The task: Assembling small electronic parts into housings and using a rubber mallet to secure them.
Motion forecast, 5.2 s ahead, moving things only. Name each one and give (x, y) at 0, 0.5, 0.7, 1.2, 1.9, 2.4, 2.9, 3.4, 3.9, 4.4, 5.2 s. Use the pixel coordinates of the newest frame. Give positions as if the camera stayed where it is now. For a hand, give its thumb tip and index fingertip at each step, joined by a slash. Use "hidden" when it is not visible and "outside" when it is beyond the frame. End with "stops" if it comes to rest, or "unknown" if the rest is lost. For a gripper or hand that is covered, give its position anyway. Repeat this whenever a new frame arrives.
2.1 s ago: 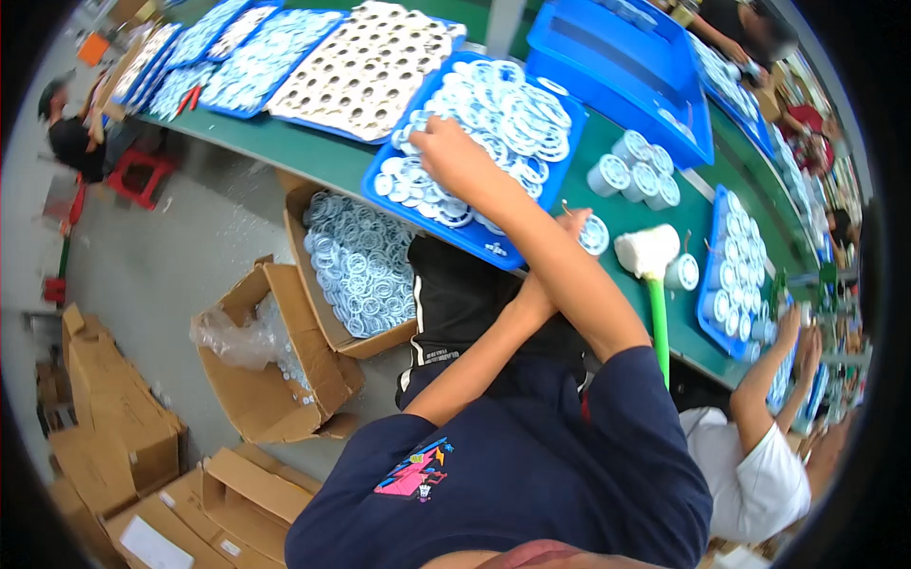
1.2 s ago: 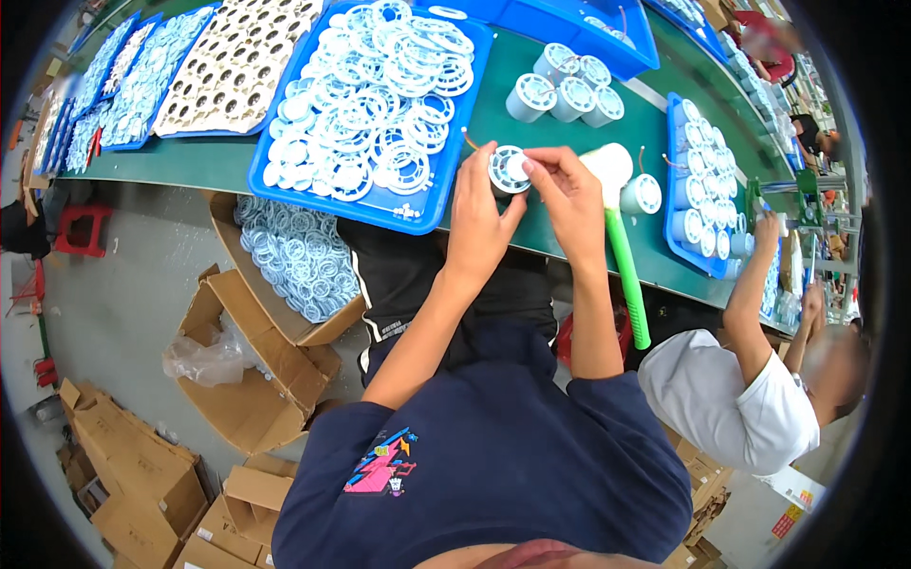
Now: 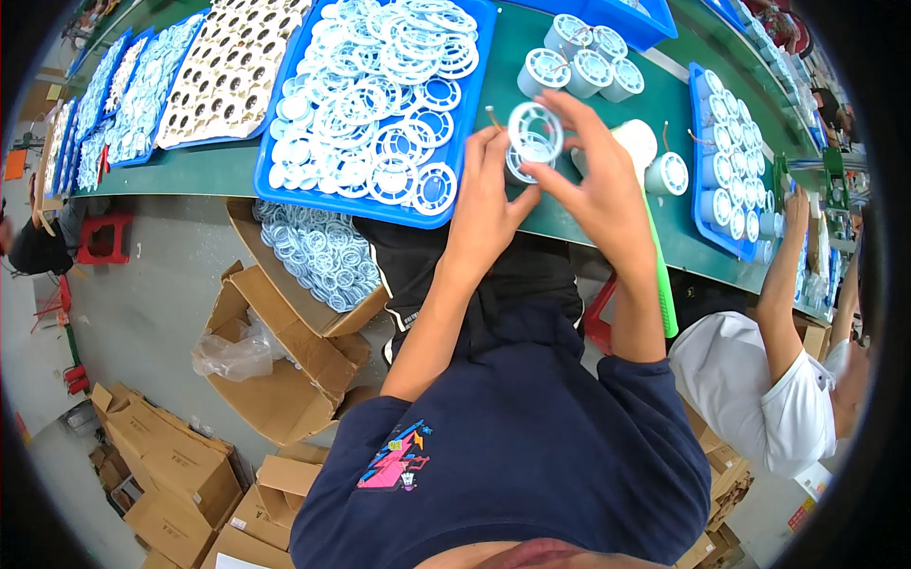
mallet with green handle and white wrapped head: (642, 171) (642, 171) (642, 171) (642, 171) (640, 154) (600, 219) (559, 162) (606, 130) (639, 266) (597, 204) (610, 187)
light blue cylindrical housing with wire: (524, 162) (535, 158) (535, 158) (539, 157) (542, 159) (531, 162) (530, 183) (540, 172) (610, 160) (644, 148) (644, 148)
light blue cylindrical housing with wire: (544, 73) (544, 73) (544, 73) (544, 73) (544, 73) (544, 73) (544, 73) (544, 73) (544, 73) (551, 79) (544, 145)
white slotted plastic ring: (535, 132) (535, 157) (535, 157) (537, 157) hidden hidden hidden hidden hidden hidden hidden
left hand: (534, 188)/(516, 131) (530, 193)/(518, 135) (528, 193)/(517, 135) (549, 184)/(516, 130) (554, 180)/(515, 125) (540, 185)/(492, 125) (543, 193)/(484, 128) (542, 190)/(507, 145) (592, 184)/(579, 137) (542, 108)/(534, 57) (549, 167)/(535, 114)
right hand: (532, 164)/(545, 101) (542, 189)/(538, 136) (539, 190)/(533, 138) (538, 188)/(535, 139) (645, 178)/(637, 161) (602, 249)/(611, 218) (581, 185)/(579, 133) (619, 156)/(618, 121) (636, 293)/(644, 262) (601, 241)/(610, 199) (615, 219)/(632, 195)

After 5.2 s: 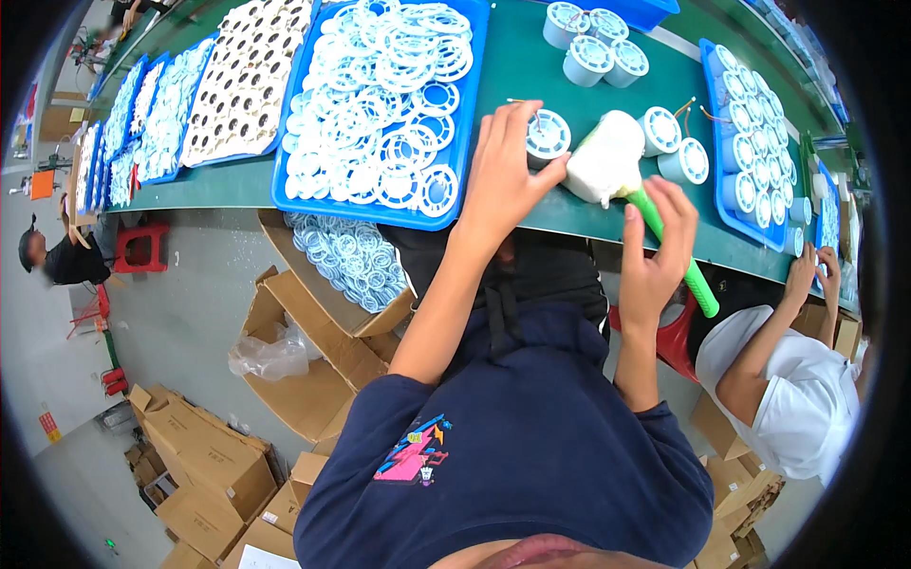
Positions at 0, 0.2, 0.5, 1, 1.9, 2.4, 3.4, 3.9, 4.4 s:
white slotted plastic ring: (437, 191) (437, 191) (439, 191) (489, 140) (544, 91) stops
small white round cap: hidden hidden hidden hidden hidden hidden hidden (448, 96) (543, 132)
left hand: (560, 160)/(539, 107) (560, 162)/(532, 108) (564, 163)/(527, 115) (559, 175)/(543, 120) (575, 162)/(539, 113) (578, 157)/(540, 111) (572, 156)/(534, 110) (559, 145)/(530, 98) (559, 162)/(535, 118)
right hand: (629, 211)/(644, 184) (501, 239)/(477, 208) (481, 222)/(460, 200) (511, 129)/(504, 119) (388, 181)/(378, 168) (379, 184)/(369, 170) (380, 177)/(381, 151) (449, 106)/(440, 69) (554, 164)/(540, 133)

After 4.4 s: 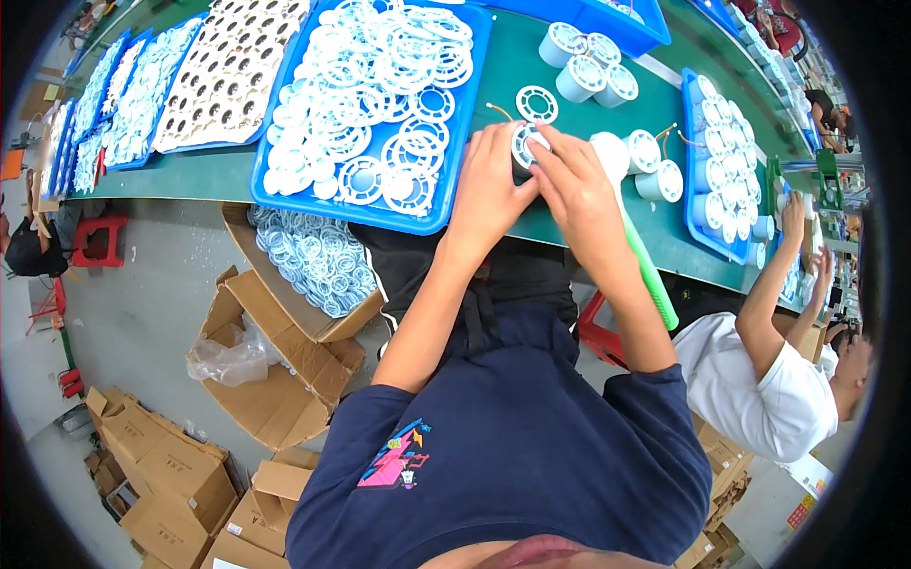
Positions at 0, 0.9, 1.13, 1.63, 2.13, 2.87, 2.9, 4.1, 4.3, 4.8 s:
mallet with green handle and white wrapped head: (616, 178) (616, 178) (616, 178) (616, 178) (616, 178) (616, 178) (616, 178) (618, 144) (606, 103) (556, 159)
light blue cylindrical housing with wire: (528, 148) (525, 157) (528, 156) (529, 156) (529, 156) (530, 158) (531, 158) (528, 160) (526, 159) (521, 165)
white slotted plastic ring: (537, 104) (528, 111) (543, 106) (531, 152) (532, 152) (531, 152) (533, 153) hidden hidden hidden
left hand: (542, 173)/(524, 129) (546, 185)/(510, 128) (542, 183)/(511, 133) (530, 187)/(512, 135) (530, 184)/(512, 137) (547, 182)/(515, 130) (549, 182)/(516, 131) (550, 186)/(519, 131) (547, 182)/(507, 121) (551, 184)/(490, 107)
right hand: (540, 175)/(532, 144) (540, 133)/(515, 95) (542, 121)/(536, 88) (513, 173)/(550, 138) (507, 168)/(551, 149) (520, 180)/(548, 141) (521, 181)/(548, 141) (641, 168)/(633, 195) (641, 123)/(637, 148) (588, 201)/(604, 160)

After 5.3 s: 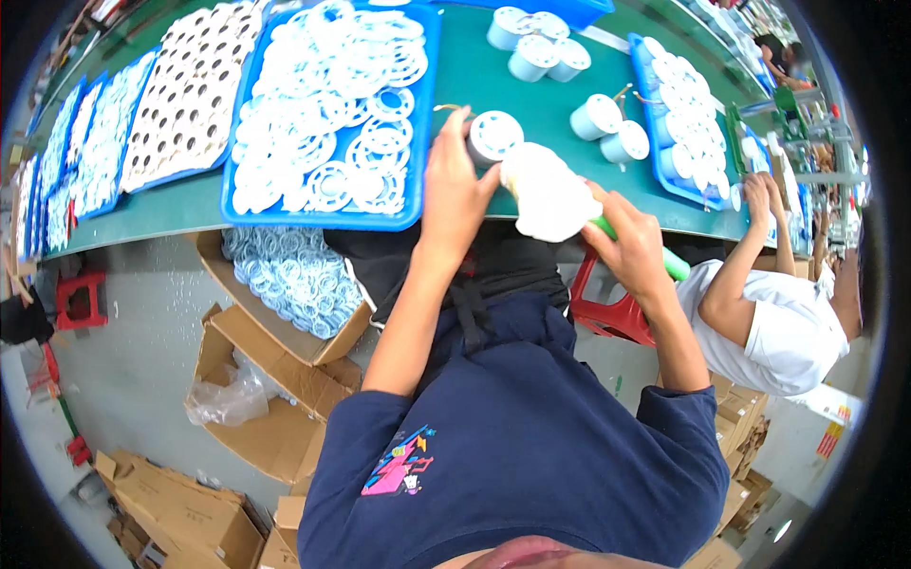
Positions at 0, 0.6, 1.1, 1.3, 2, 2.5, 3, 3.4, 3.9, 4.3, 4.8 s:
mallet with green handle and white wrapped head: (567, 202) (636, 223) (628, 215) (631, 212) (581, 190) (595, 144) stops
light blue cylindrical housing with wire: (492, 138) (594, 143) (624, 124) stops
light blue cylindrical housing with wire: (532, 57) (532, 57) (532, 57) (532, 57) (505, 120) (508, 127) (510, 104) (503, 129) stops
left hand: (500, 163)/(465, 111) (582, 169)/(566, 121) (618, 151)/(597, 112) (573, 137)/(542, 86) (509, 152)/(479, 87) (519, 152)/(519, 109) (527, 125)/(508, 79) (512, 149)/(491, 99) (518, 152)/(498, 97) (518, 149)/(500, 101) (530, 153)/(498, 102)
right hand: (578, 228)/(584, 182) (628, 256)/(637, 235) (620, 241)/(632, 225) (629, 238)/(645, 222) (595, 227)/(606, 200) (596, 149)/(597, 125) (532, 93)/(531, 90) (527, 121)/(523, 105) (523, 132)/(523, 116) (466, 151)/(453, 133) (312, 197)/(301, 190)

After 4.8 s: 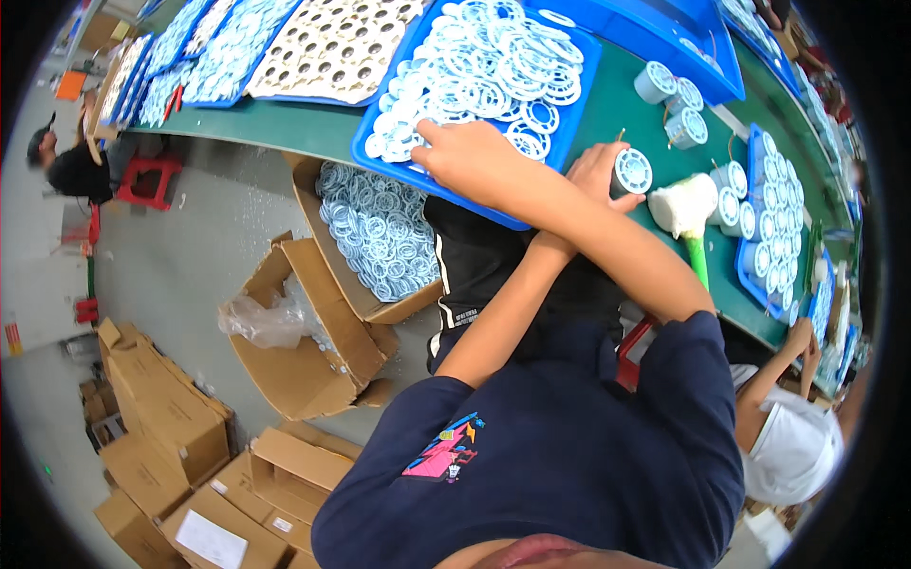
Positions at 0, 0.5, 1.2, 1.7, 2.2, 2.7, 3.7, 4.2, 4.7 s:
white slotted plastic ring: (539, 115) (539, 115) (539, 115) (539, 115) (535, 114) (633, 129) (617, 120) (611, 126) (629, 111)
small white round cap: hidden hidden (603, 161) (620, 167) (633, 172) stops
left hand: (639, 202)/(626, 146) (636, 202)/(623, 148) (614, 204)/(613, 159) (628, 199)/(620, 147) (632, 204)/(617, 147) (636, 205)/(616, 149) (631, 202)/(616, 151) stops
right hand: (438, 168)/(430, 158) (439, 165)/(432, 148) (614, 168)/(608, 148) (629, 154)/(627, 136) (529, 132)/(541, 124) (644, 146)/(635, 125) (627, 126)/(635, 98) (601, 127)/(628, 105) (620, 126)/(638, 98)

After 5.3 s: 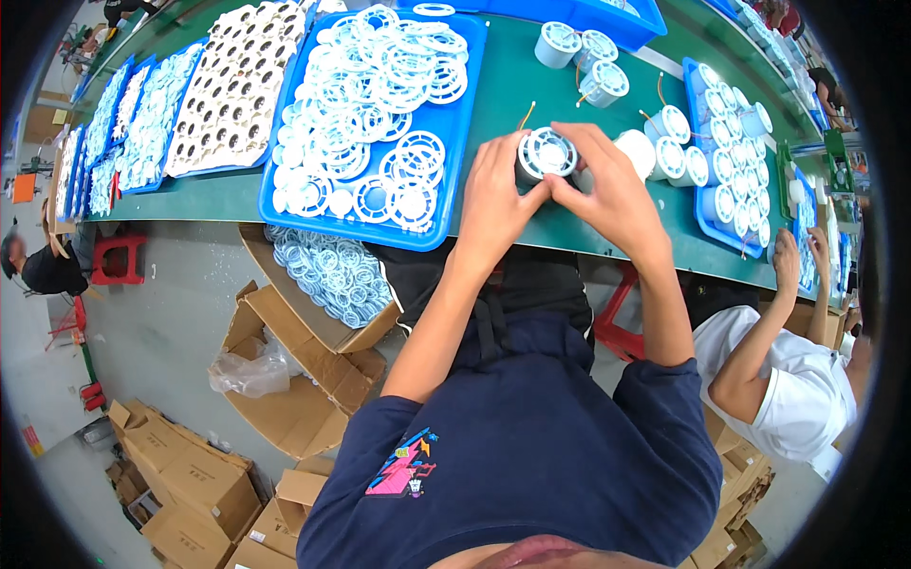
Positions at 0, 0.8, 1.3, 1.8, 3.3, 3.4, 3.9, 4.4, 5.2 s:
mallet with green handle and white wrapped head: (633, 164) (633, 164) (633, 164) (633, 164) (590, 253) (552, 253) (558, 132) (609, 176) (610, 260)
light blue cylindrical housing with wire: (545, 158) (541, 157) (543, 155) (538, 154) (532, 183) (531, 182) (541, 185) (535, 190) (624, 151)
left hand: (544, 182)/(529, 135) (545, 185)/(526, 138) (559, 182)/(525, 125) (555, 180)/(519, 130) (540, 216)/(497, 139) (540, 217)/(489, 140) (554, 213)/(488, 135) (550, 218)/(501, 148) (621, 180)/(607, 132)
right hand: (553, 182)/(556, 130) (534, 175)/(552, 133) (535, 173)/(551, 134) (552, 175)/(564, 133) (606, 285)/(611, 241) (595, 277)/(599, 226) (589, 159)/(593, 149) (636, 196)/(621, 212) (595, 279)/(606, 234)

